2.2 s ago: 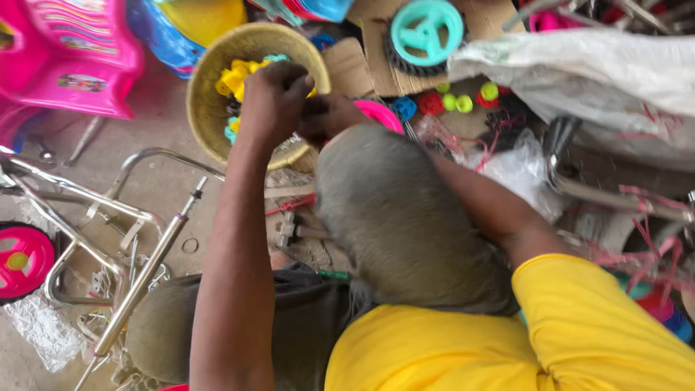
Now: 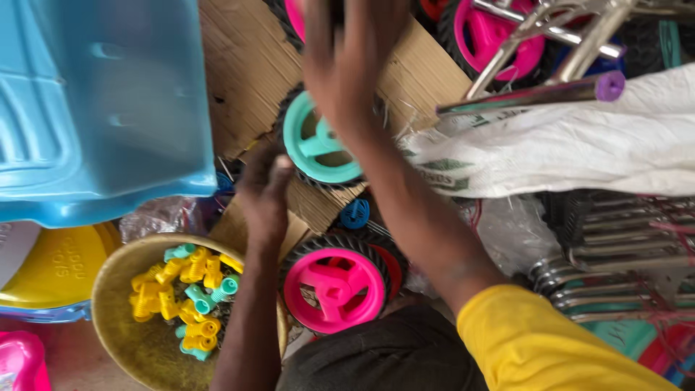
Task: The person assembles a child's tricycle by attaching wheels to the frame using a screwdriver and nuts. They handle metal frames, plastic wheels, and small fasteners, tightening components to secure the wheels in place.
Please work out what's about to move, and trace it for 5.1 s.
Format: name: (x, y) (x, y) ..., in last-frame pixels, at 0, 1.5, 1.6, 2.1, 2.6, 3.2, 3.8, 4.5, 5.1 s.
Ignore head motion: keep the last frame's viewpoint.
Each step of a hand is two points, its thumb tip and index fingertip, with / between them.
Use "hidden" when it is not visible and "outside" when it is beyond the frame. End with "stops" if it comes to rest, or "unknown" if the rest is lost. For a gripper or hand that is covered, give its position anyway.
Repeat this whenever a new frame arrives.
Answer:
blue wheel with black tire: hidden (311, 231) (246, 261) outside outside (336, 388) outside stops
blue wheel with black tire: hidden (582, 98) hidden hidden hidden outside outside outside outside
left hand: (286, 163)/(280, 150) (284, 243)/(242, 190) (228, 271)/(179, 223) outside (315, 390)/(278, 379) outside outside outside outside

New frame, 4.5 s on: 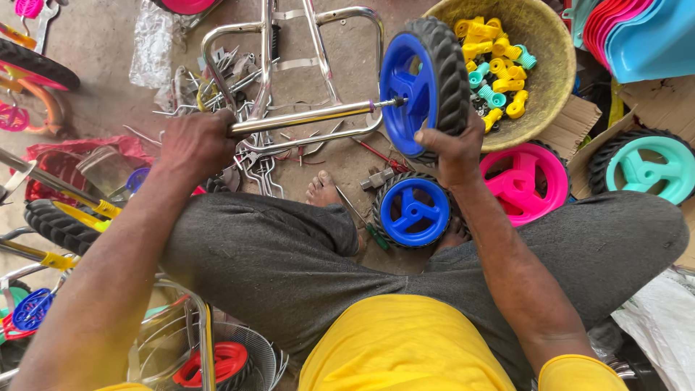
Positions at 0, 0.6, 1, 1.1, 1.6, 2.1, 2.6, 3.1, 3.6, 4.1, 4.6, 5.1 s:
blue wheel with black tire: (424, 91) (421, 85) (418, 89) (412, 98) (410, 98) (400, 107) (396, 99) (397, 91) (386, 101) (388, 96) (396, 95) (404, 94)
chrome tricycle frame: (295, 78) (303, 70) (304, 72) (300, 78) (296, 71) (291, 80) (306, 63) stops
left hand: (238, 132)/(227, 133) (237, 129)/(236, 112) (337, 131)/(325, 94) (284, 107)/(279, 79) (197, 96)/(214, 111) (210, 108)/(226, 122) (287, 77)/(258, 31) (453, 111)/(435, 27) (432, 108)/(401, 38) (418, 109)/(370, 37) (418, 111)/(376, 38) (416, 111)/(376, 37)
right hand: (416, 136)/(430, 111) (418, 137)/(425, 111) (458, 63)/(439, 72) (446, 63)/(430, 69) (437, 57)/(419, 60) (410, 74)/(404, 70) (454, 56)/(452, 58) (504, 127)/(506, 125) (494, 123)/(504, 121) (420, 106)/(418, 96) (415, 105)/(420, 93) (411, 108)/(419, 89)

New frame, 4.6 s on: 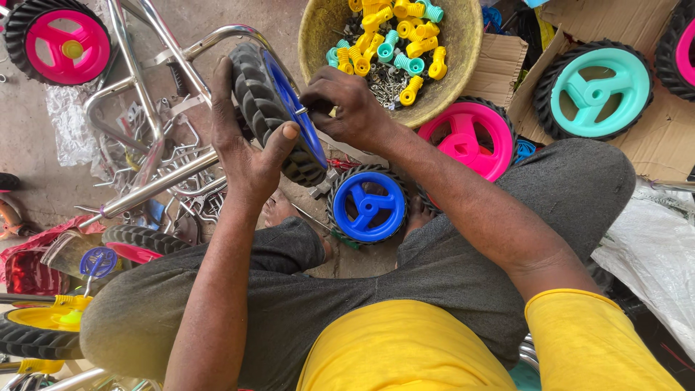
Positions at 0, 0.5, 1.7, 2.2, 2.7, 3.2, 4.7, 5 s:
chrome tricycle frame: (179, 109) (179, 109) (192, 102) (184, 107) (189, 113) stops
left hand: (296, 128)/(227, 69) (293, 129)/(227, 68) (205, 171)/(193, 148) (241, 161)/(210, 116) (241, 117)/(222, 84) (268, 124)/(232, 85) (295, 141)/(225, 81) (295, 148)/(226, 82)
right hand: (307, 113)/(304, 101) (307, 117)/(303, 97) (313, 119)/(304, 103) (357, 77)/(355, 61) (410, 95)/(401, 97) (395, 94)/(396, 101) (320, 134)/(320, 121) (317, 131)/(318, 124)

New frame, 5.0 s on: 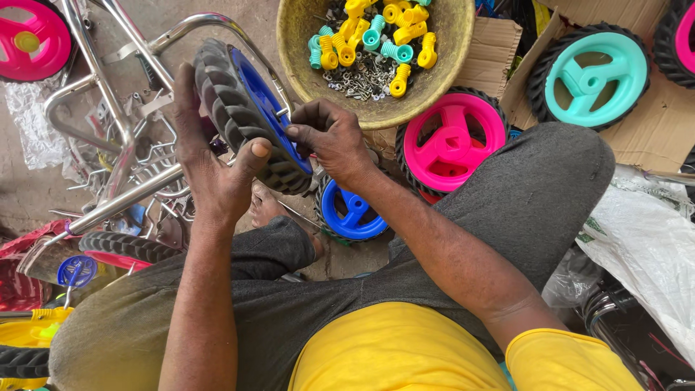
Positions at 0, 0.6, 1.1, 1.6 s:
blue wheel with black tire: (253, 117) (248, 115) (248, 115) (225, 170)
chrome tricycle frame: (152, 111) (152, 111) (152, 111) (140, 145)
small metal nut: (289, 122) (291, 125) (280, 116) (274, 163)
left hand: (264, 151)/(183, 78) (264, 151)/(182, 83) (271, 155)/(183, 88) (250, 193)/(158, 128)
right hand: (291, 127)/(291, 120) (294, 129)/(292, 120) (283, 125)/(285, 114) (270, 144)/(260, 141)

